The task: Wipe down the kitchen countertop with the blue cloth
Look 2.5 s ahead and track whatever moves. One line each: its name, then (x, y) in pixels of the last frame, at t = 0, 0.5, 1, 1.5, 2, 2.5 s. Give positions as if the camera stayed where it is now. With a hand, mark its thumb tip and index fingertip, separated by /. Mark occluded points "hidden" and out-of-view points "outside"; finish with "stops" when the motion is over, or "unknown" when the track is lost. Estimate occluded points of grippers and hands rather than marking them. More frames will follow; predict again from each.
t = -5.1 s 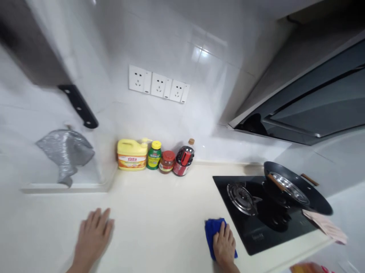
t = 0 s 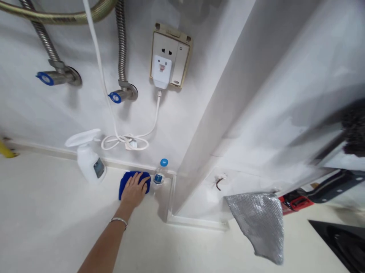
blue cloth: (134, 185) (128, 212) outside outside outside outside
left hand: (145, 184)/(148, 177) (143, 210)/(144, 197) outside outside outside outside/(210, 259)

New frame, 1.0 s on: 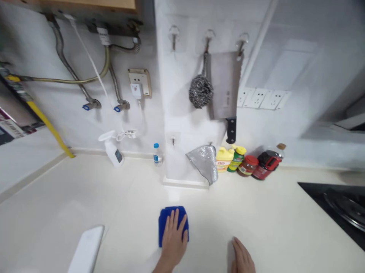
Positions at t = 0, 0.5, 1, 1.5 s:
blue cloth: (173, 225) (198, 270) (136, 238) (185, 213)
left hand: (183, 230)/(187, 215) outside/(214, 263) (150, 235)/(147, 220) (197, 217)/(193, 204)
right hand: (236, 259)/(232, 239) (240, 265)/(235, 244) (240, 266)/(234, 243) outside/(249, 263)

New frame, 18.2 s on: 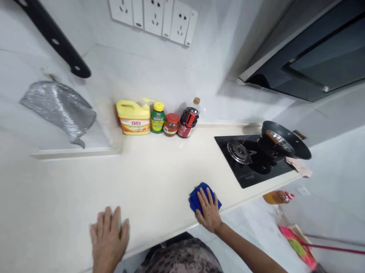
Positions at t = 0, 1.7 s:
blue cloth: (204, 200) outside
left hand: (124, 222)/(118, 209) outside/(45, 260)

